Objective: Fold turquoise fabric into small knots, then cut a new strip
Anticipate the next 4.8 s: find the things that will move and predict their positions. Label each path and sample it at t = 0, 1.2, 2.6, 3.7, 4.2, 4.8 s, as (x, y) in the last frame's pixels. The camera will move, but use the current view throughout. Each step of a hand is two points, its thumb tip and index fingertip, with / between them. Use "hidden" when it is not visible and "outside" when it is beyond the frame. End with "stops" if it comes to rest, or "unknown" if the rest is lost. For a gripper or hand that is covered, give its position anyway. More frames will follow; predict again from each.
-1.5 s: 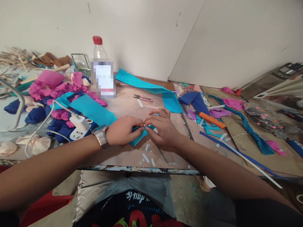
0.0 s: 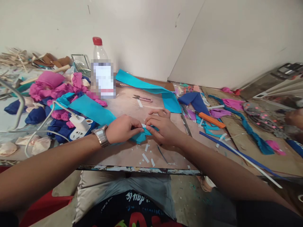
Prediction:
turquoise fabric strip: (138, 137) (139, 139) (136, 120) (142, 128) (142, 133) (142, 134)
left hand: (143, 129)/(140, 134) (145, 132)/(140, 135) (126, 114)/(135, 108) (139, 122)/(145, 116) (144, 129)/(142, 131) (144, 129)/(142, 133)
right hand: (147, 126)/(147, 129) (149, 130)/(150, 132) (155, 118)/(157, 121) (151, 123)/(152, 126) (148, 128)/(149, 130) (147, 128)/(148, 129)

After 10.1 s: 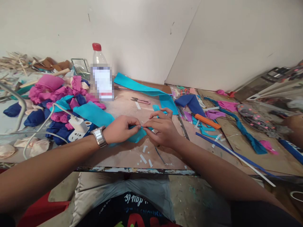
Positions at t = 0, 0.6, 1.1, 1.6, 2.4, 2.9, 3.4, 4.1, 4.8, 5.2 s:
left hand: (141, 127)/(139, 132) (141, 129)/(140, 132) (142, 129)/(140, 131) (142, 128)/(140, 130) (140, 131)/(137, 133) (141, 131)/(136, 136) (136, 132)/(136, 136) (139, 129)/(134, 134) (133, 129)/(138, 134) (132, 128)/(135, 134)

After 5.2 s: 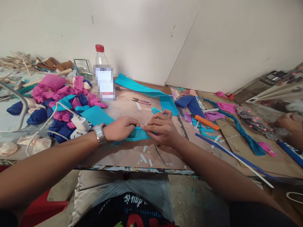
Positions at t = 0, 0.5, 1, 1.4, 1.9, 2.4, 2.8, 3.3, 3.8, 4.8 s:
turquoise fabric strip: (136, 134) (136, 135) (137, 134) (139, 134) (140, 134) (141, 135) (141, 135) (140, 137) stops
left hand: (133, 128)/(136, 133) (142, 127)/(135, 133) (143, 127)/(140, 132) (142, 128)/(140, 131) (141, 129)/(140, 131) (143, 129)/(140, 131) (143, 128)/(141, 130) (144, 131)/(143, 134) stops
right hand: (145, 128)/(143, 130) (145, 127)/(144, 129) (145, 126)/(145, 128) (144, 126)/(145, 128) (145, 128)/(145, 129) (146, 128)/(146, 130) (144, 130)/(145, 129) (144, 138)/(147, 135) (145, 132)/(147, 135) (147, 130)/(147, 133)

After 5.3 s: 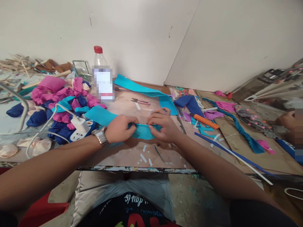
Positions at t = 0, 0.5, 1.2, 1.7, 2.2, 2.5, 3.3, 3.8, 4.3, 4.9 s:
left hand: (134, 126)/(138, 129) (136, 128)/(138, 130) (140, 130)/(141, 134) (140, 129)/(141, 133) (136, 130)/(139, 133) (138, 130)/(137, 134) (143, 127)/(141, 132) stops
right hand: (150, 125)/(150, 128) (147, 126)/(146, 128) (144, 129)/(145, 131) (144, 127)/(144, 129) (145, 128)/(145, 130) (145, 128)/(145, 131) (145, 126)/(145, 129) stops

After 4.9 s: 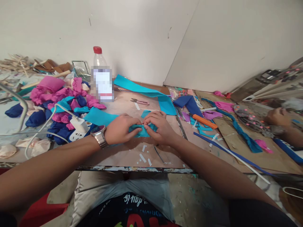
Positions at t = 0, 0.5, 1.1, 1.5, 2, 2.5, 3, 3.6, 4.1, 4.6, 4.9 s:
turquoise fabric strip: (140, 131) (140, 132) (138, 130) (135, 126) (124, 106) (128, 108) (130, 110) (131, 108) (132, 104) (124, 114) (134, 131)
left hand: (142, 129)/(140, 128) (139, 130)/(139, 129) (135, 125)/(136, 127) (141, 130)/(143, 115) (145, 134)/(141, 128) (147, 121)/(144, 130) (148, 131)/(145, 129) (137, 122)/(135, 121) (119, 96)/(111, 86) unknown
right hand: (145, 125)/(145, 127) (143, 127)/(144, 128) (146, 126)/(147, 128) (145, 123)/(145, 124) (149, 116)/(150, 117) (148, 120)/(148, 120) (146, 120)/(146, 122) (148, 118)/(148, 121) (150, 120)/(151, 123) (147, 124)/(148, 126) (144, 130)/(145, 131)

